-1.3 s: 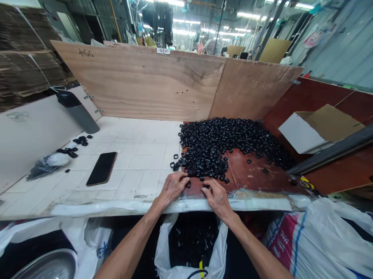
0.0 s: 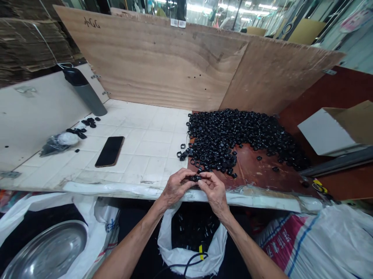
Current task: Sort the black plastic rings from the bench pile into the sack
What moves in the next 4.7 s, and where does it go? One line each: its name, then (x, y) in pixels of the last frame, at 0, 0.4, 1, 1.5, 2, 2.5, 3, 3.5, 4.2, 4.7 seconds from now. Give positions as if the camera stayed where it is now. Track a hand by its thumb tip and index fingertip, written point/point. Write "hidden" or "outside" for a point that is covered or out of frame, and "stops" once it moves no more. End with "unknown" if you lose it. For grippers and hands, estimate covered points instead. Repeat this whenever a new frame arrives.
black plastic ring: (193, 178) (194, 177) (193, 177) (193, 179) (195, 179) (196, 179) (195, 179) (195, 179) (196, 181) (195, 191)
left hand: (195, 181)/(196, 175) (194, 182)/(192, 177) (193, 182)/(193, 174) (195, 184)/(196, 177) (195, 183)/(197, 176) (196, 182)/(198, 176) (196, 182)/(198, 175) (197, 183)/(198, 176) (195, 185)/(198, 179) (195, 195)/(197, 189)
right hand: (200, 181)/(202, 176) (198, 180)/(200, 175) (198, 180)/(197, 176) (198, 178)/(198, 185) (199, 181)/(197, 179) (199, 181)/(199, 178) (200, 178)/(196, 177) (201, 179)/(200, 172) (200, 184)/(197, 185) (200, 192)/(198, 193)

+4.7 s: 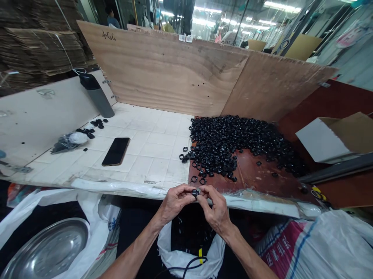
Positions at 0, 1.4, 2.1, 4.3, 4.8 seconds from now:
left hand: (195, 197)/(197, 191) (192, 200)/(194, 193) (192, 182)/(196, 177) unknown
right hand: (200, 195)/(198, 195) (229, 184)/(231, 181) (206, 178)/(204, 178) unknown

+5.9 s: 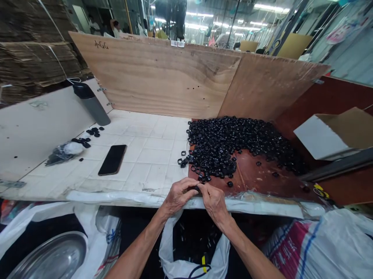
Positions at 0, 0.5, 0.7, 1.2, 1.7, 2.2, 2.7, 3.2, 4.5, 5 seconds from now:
black plastic ring: hidden hidden hidden hidden (229, 184) (212, 187) (207, 189) (208, 188) hidden hidden
left hand: (198, 191)/(201, 185) (198, 190)/(201, 183) (198, 190)/(201, 183) (194, 198)/(198, 195) (201, 190)/(199, 184) (200, 189)/(203, 185) (204, 191)/(203, 183) (204, 190)/(206, 181) (204, 192)/(205, 184) (204, 193)/(205, 185)
right hand: (202, 186)/(198, 192) (202, 189)/(202, 197) (201, 190)/(200, 187) (199, 192)/(199, 198) (228, 186)/(228, 178) (208, 188)/(209, 183) (207, 192)/(208, 186) (209, 190)/(208, 185) (207, 189)/(207, 182) (208, 188)/(204, 191)

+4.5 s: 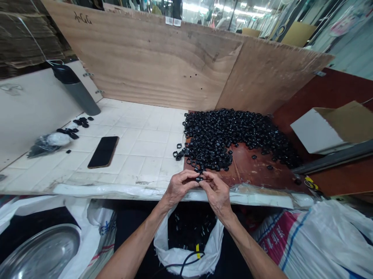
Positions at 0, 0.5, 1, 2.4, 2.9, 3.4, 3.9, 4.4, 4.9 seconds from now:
black plastic ring: hidden hidden hidden (193, 171) (194, 175) (196, 178) (197, 175) (196, 179) hidden
left hand: (199, 184)/(200, 177) (199, 185)/(200, 178) (199, 183)/(200, 176) (193, 176)/(192, 169) (194, 178)/(194, 170) (198, 181)/(198, 174) (197, 180)/(197, 172) (196, 185)/(196, 178) (190, 173)/(192, 168)
right hand: (202, 181)/(202, 174) (203, 180)/(199, 183) (202, 183)/(201, 184) (199, 178)/(197, 174) (199, 177)/(196, 173) (201, 176)/(198, 179) (200, 179)/(198, 183) (199, 182)/(198, 183) (200, 173)/(198, 167)

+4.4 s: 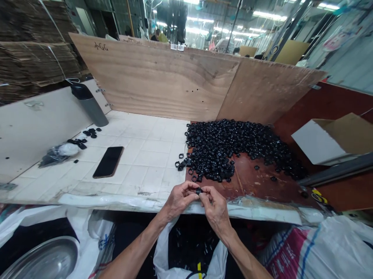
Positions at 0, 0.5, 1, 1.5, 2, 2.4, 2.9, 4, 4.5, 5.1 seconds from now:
black plastic ring: hidden (194, 179) (193, 182) (197, 180) (198, 182) (199, 182) (198, 185) (197, 191) (193, 206) hidden
left hand: (198, 196)/(199, 189) (192, 184)/(194, 178) (191, 184)/(193, 181) (194, 182)/(197, 176) (196, 187)/(199, 179) (198, 188)/(199, 180) (198, 188)/(200, 181) (197, 197)/(199, 191) (192, 209)/(196, 203) (189, 174)/(191, 171)
right hand: (201, 193)/(200, 194) (203, 183)/(200, 178) (199, 183)/(196, 181) (200, 184)/(201, 180) (202, 184)/(202, 179) (203, 186)/(199, 182) (202, 187)/(199, 188) (200, 192)/(198, 195) (196, 201)/(197, 204) (199, 177)/(197, 173)

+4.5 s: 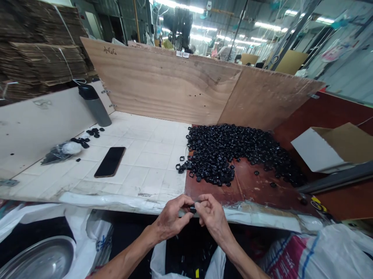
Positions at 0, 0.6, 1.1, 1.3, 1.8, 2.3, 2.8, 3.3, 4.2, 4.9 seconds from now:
black plastic ring: hidden (192, 175) (195, 177) (196, 177) (197, 182) (197, 185) (198, 185) (197, 185) (198, 189) (189, 210)
left hand: (191, 212)/(196, 207) (189, 177)/(191, 174) (193, 179)/(195, 175) (194, 179)/(197, 175) (197, 186)/(197, 180) (197, 188)/(197, 182) (198, 189)/(198, 183) (199, 189)/(198, 183) (199, 193)/(197, 186) (186, 201)/(185, 195)
right hand: (195, 204)/(196, 208) (198, 181)/(197, 176) (200, 181)/(198, 177) (200, 181)/(198, 176) (199, 185)/(199, 181) (200, 187)/(198, 184) (202, 187)/(200, 183) (200, 189)/(198, 194) (202, 191)/(200, 191) (202, 199)/(202, 202)

